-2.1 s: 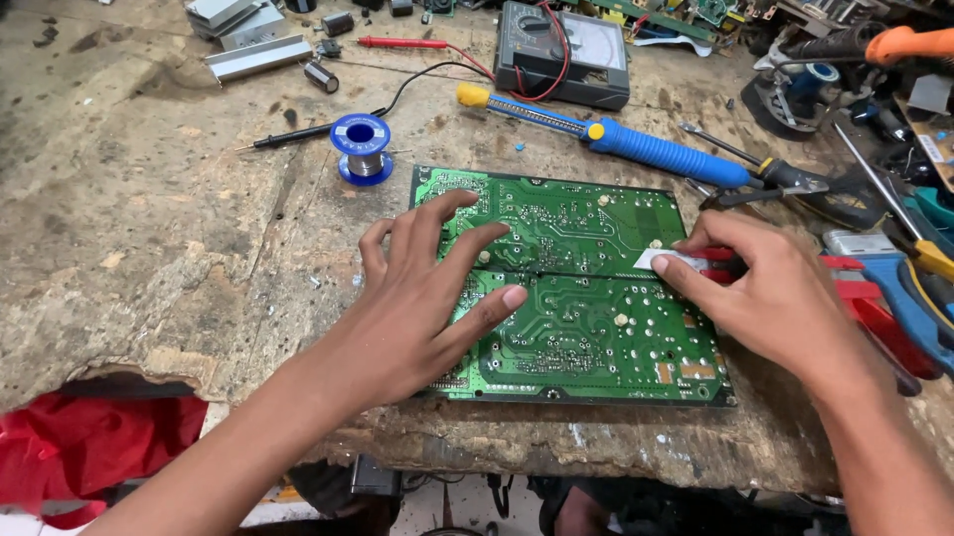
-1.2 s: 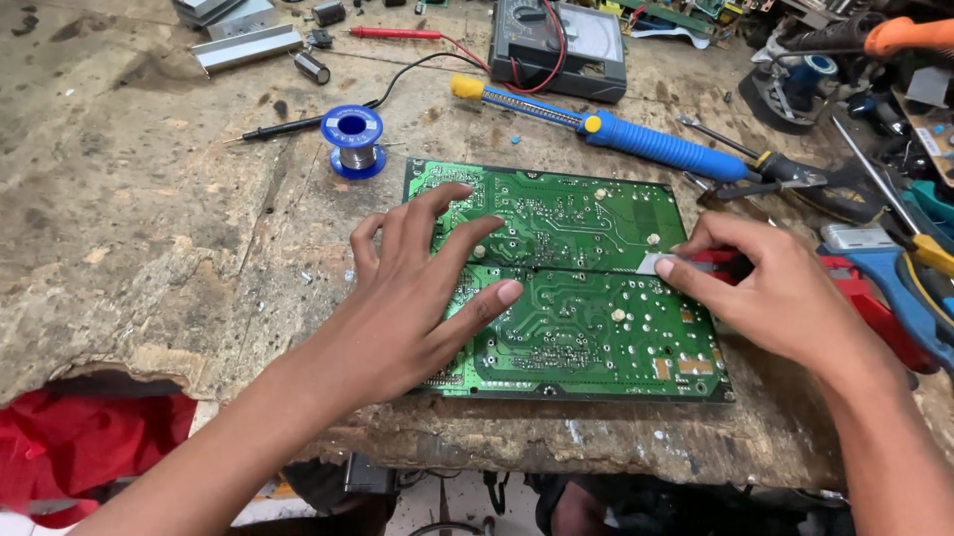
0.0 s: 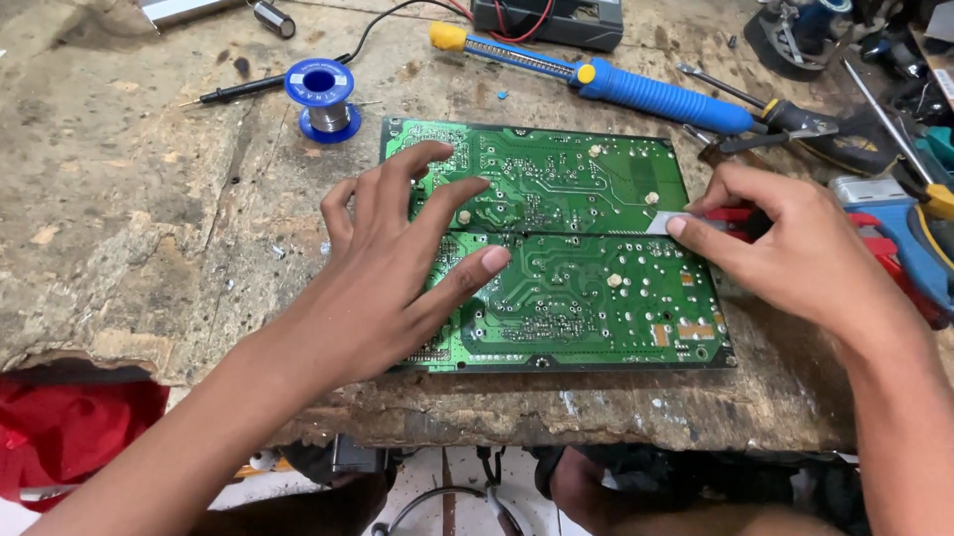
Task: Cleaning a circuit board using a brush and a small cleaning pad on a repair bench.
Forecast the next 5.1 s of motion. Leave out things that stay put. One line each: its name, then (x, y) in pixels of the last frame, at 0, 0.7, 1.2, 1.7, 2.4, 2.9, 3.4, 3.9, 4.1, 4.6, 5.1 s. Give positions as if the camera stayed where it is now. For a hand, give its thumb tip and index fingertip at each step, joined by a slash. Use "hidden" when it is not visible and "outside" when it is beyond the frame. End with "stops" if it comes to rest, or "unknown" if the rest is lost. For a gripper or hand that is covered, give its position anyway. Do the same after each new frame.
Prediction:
red utility knife: (750, 222) (763, 225) (769, 223) (782, 219) (761, 225) (772, 216) (766, 217) (762, 213) (762, 211) (759, 224) (770, 239)
right hand: (673, 226)/(709, 237) (682, 228)/(726, 243) (691, 224)/(735, 236) (710, 221)/(748, 227) (675, 223)/(719, 240) (692, 210)/(731, 217) (687, 211)/(718, 216) (688, 212)/(713, 211) (683, 208)/(717, 213) (680, 216)/(713, 224) (684, 206)/(695, 216)

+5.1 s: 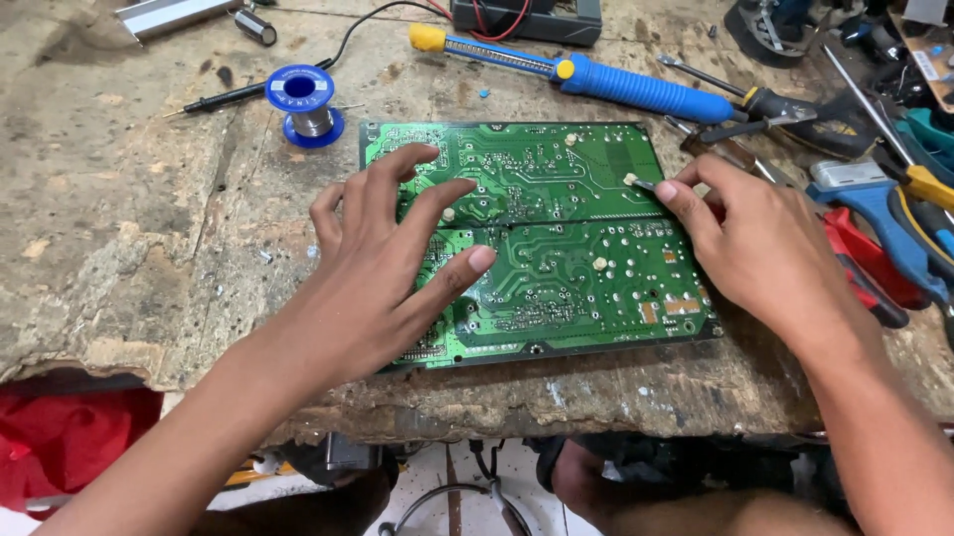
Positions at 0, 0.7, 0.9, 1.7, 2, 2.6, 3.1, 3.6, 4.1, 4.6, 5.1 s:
red utility knife: (748, 223) (721, 214) (730, 210) (757, 218) (765, 218) (733, 218) (743, 226) (771, 226) (783, 247) (808, 233) (809, 245)
right hand: (663, 195)/(676, 204) (649, 208)/(691, 197) (652, 208)/(699, 197) (675, 226)/(714, 214) (681, 229)/(730, 217) (654, 226)/(699, 216) (659, 239)/(705, 238) (690, 234)/(729, 234) (692, 258)/(732, 259) (721, 245)/(762, 238) (713, 258)/(761, 256)

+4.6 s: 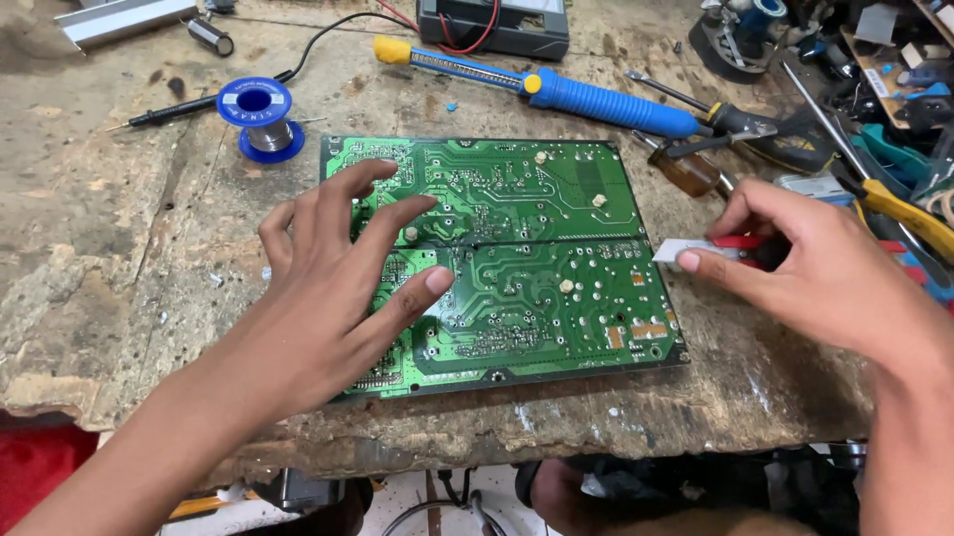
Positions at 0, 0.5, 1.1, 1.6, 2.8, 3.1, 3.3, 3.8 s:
red utility knife: (772, 250) (773, 262) (776, 253) (775, 271) (761, 271) (757, 269) stops
right hand: (689, 262)/(729, 254) (681, 275)/(727, 272) (690, 264)/(729, 255) (682, 291)/(728, 289) (669, 290)/(714, 287) (666, 282)/(712, 280) (666, 284)/(718, 283) (667, 294)/(709, 293)

